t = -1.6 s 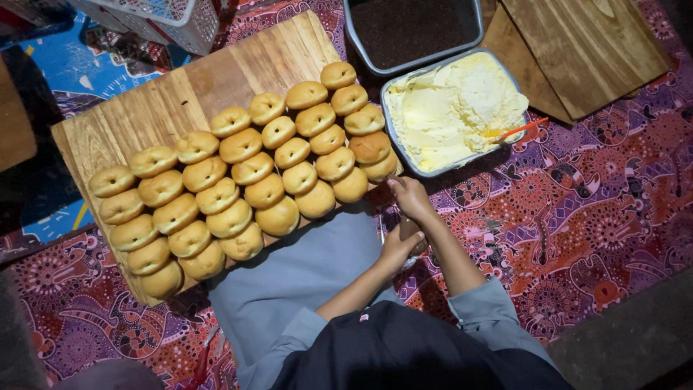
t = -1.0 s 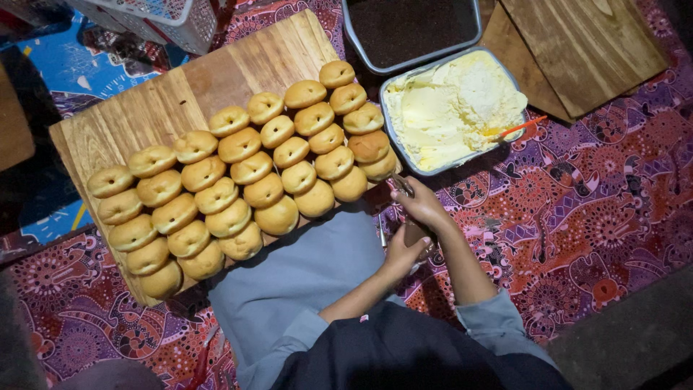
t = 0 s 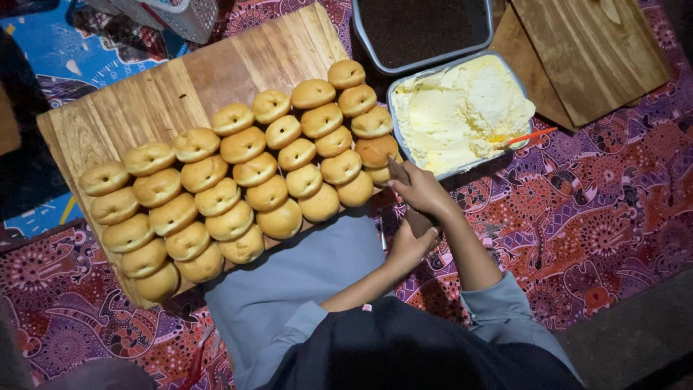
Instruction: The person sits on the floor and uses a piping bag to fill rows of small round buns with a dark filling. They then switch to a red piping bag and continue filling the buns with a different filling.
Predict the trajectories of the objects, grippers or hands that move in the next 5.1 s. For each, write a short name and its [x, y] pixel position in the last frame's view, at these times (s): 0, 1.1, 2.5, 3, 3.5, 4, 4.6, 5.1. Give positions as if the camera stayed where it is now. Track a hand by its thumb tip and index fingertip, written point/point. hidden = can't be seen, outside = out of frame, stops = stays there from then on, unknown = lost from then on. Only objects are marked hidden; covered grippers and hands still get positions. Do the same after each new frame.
piping bag of dark brown filling: [413, 206] [413, 199] [423, 177] [420, 170] [417, 170] [414, 174] [421, 175] [410, 150]
left hand: [435, 229]/[425, 213] [434, 213]/[424, 199] [441, 190]/[435, 178] [438, 185]/[432, 175] [430, 181]/[427, 178] [427, 184]/[423, 179] [435, 190]/[424, 177] [429, 162]/[413, 151]
right hand: [390, 184]/[401, 176] [391, 158]/[391, 161] [396, 149]/[399, 138] [391, 146]/[394, 138] [385, 132]/[389, 133] [391, 129]/[396, 141] [400, 149]/[408, 137] [381, 123]/[388, 112]

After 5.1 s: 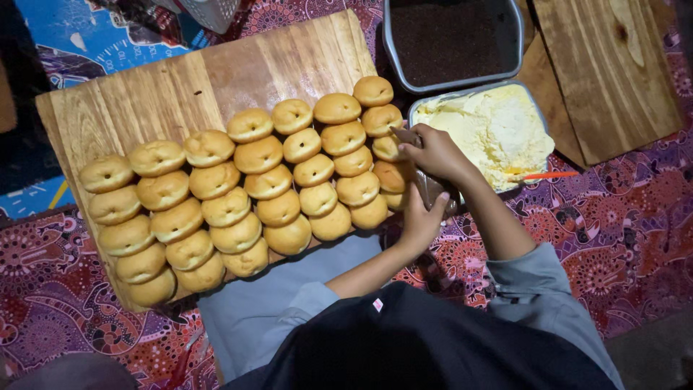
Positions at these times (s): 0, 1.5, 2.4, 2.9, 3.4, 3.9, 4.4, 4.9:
piping bag of dark brown filling: [428, 179] [428, 174] [430, 153] [421, 143] [420, 146] [420, 148] [430, 160] [389, 262]
left hand: [446, 195]/[430, 179] [443, 189]/[433, 176] [451, 183]/[434, 159] [443, 170]/[429, 149] [437, 164]/[427, 150] [436, 166]/[429, 153] [434, 184]/[424, 178] [409, 293]/[403, 275]
right hand: [401, 148]/[409, 136] [404, 148]/[408, 135] [396, 124]/[403, 115] [391, 113]/[400, 106] [390, 105]/[395, 105] [394, 105]/[391, 102] [409, 121]/[401, 110] [381, 240]/[375, 230]

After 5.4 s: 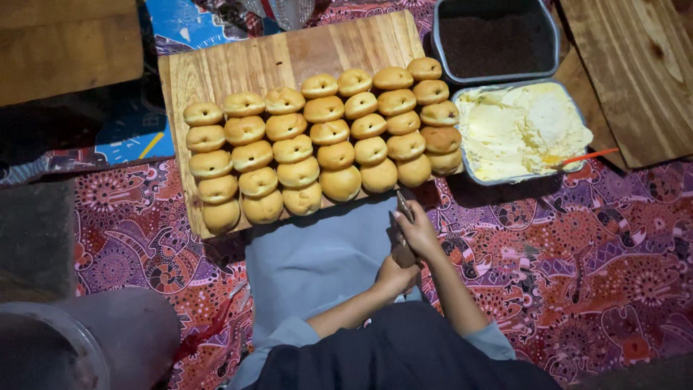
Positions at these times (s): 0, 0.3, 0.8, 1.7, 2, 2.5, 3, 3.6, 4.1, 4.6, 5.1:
piping bag of dark brown filling: [404, 241] [400, 243] [397, 237] [395, 238] [394, 238] [399, 226] [398, 208] [398, 203] [399, 204] [401, 197] [399, 176]
left hand: [420, 268]/[416, 260] [417, 265]/[412, 257] [414, 255]/[408, 250] [412, 251]/[408, 249] [411, 253]/[408, 254] [417, 249]/[416, 248] [420, 229]/[420, 235] [415, 218]/[417, 222] [416, 220]/[415, 223] [422, 219]/[419, 227] [425, 193]/[425, 199]
right hand: [394, 214]/[397, 211] [384, 215]/[390, 210] [379, 208]/[386, 203] [388, 196]/[387, 200] [385, 201]/[391, 203] [387, 196]/[396, 184] [379, 174]/[389, 165] [378, 162]/[388, 169] [382, 167]/[392, 171] [385, 168]/[397, 154] [376, 148]/[390, 141]

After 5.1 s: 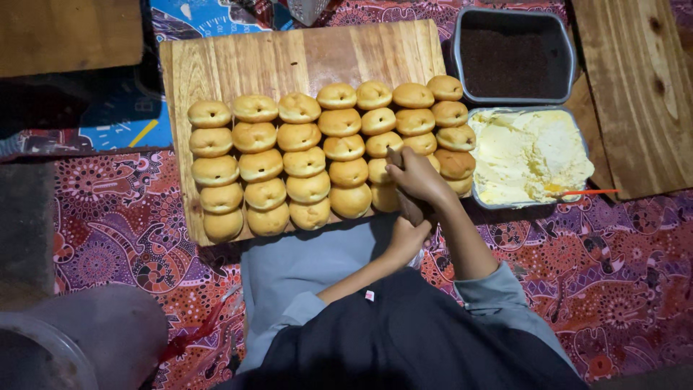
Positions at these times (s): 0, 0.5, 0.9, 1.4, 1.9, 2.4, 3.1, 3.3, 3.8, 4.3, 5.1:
piping bag of dark brown filling: [407, 198] [407, 196] [404, 193] [406, 195] [414, 202] [416, 178] [413, 171] [411, 171] [409, 170] [413, 171] [425, 194]
left hand: [432, 219]/[431, 224] [429, 212]/[427, 219] [426, 206]/[425, 215] [426, 209]/[424, 217] [436, 218]/[433, 217] [434, 200]/[431, 197] [425, 188]/[422, 188] [421, 185]/[420, 183] [423, 186]/[420, 188] [424, 191]/[425, 188] [449, 224]/[447, 223]
right hand: [387, 167]/[402, 160] [388, 156]/[397, 159] [389, 149]/[395, 159] [393, 149]/[399, 161] [398, 180]/[411, 165] [391, 143]/[403, 133] [388, 131]/[399, 131] [388, 128]/[394, 135] [384, 127]/[394, 133] [386, 124]/[392, 126] [420, 153]/[415, 157]

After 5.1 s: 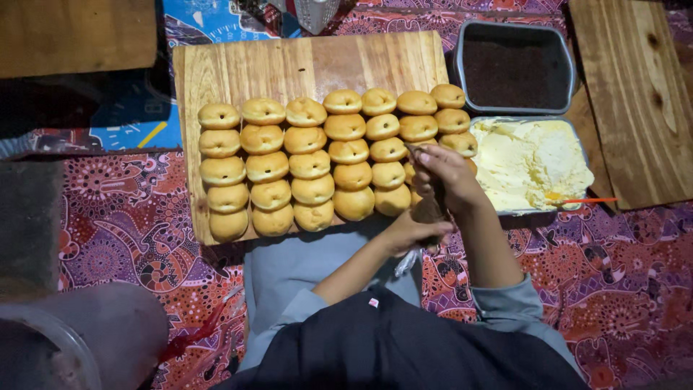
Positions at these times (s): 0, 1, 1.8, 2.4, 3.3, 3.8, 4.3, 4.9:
piping bag of dark brown filling: [428, 196] [416, 152] [419, 147] [420, 149] [423, 165] [374, 238] [338, 261] [330, 258]
left hand: [451, 226]/[449, 225] [419, 188]/[417, 184] [439, 178]/[418, 157] [436, 170]/[422, 159] [432, 173]/[430, 183] [384, 263]/[383, 255] [349, 284]/[344, 281] [344, 279]/[339, 273]
right hand: [424, 156]/[418, 160] [406, 138]/[416, 115] [396, 118]/[402, 106] [390, 112]/[402, 104] [408, 130]/[412, 127] [364, 230]/[364, 214] [327, 247]/[332, 235] [318, 231]/[326, 226]

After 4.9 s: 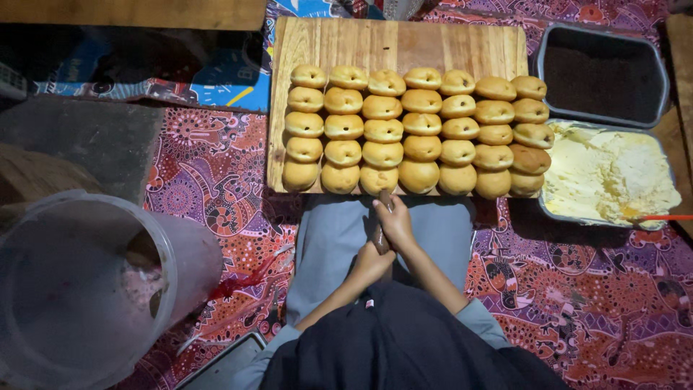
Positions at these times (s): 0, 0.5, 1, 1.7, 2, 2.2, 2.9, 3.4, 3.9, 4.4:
piping bag of dark brown filling: [382, 230] [380, 232] [386, 235] [389, 211] [386, 210] [383, 207] [384, 209] [390, 210] [398, 195] [398, 188]
left hand: [393, 251]/[388, 247] [389, 251]/[387, 244] [393, 259]/[392, 246] [401, 235]/[396, 224] [400, 230]/[394, 222] [397, 220]/[392, 208] [397, 222]/[392, 216] [399, 225]/[395, 208] [411, 225]/[397, 204] [407, 221]/[402, 205]
right hand: [375, 202]/[382, 200] [382, 198]/[382, 207] [377, 220]/[389, 213] [381, 183]/[391, 176] [380, 175]/[391, 173] [378, 166]/[387, 173] [384, 166]/[387, 176] [379, 192]/[393, 181] [389, 166]/[402, 154] [388, 148]/[397, 139]

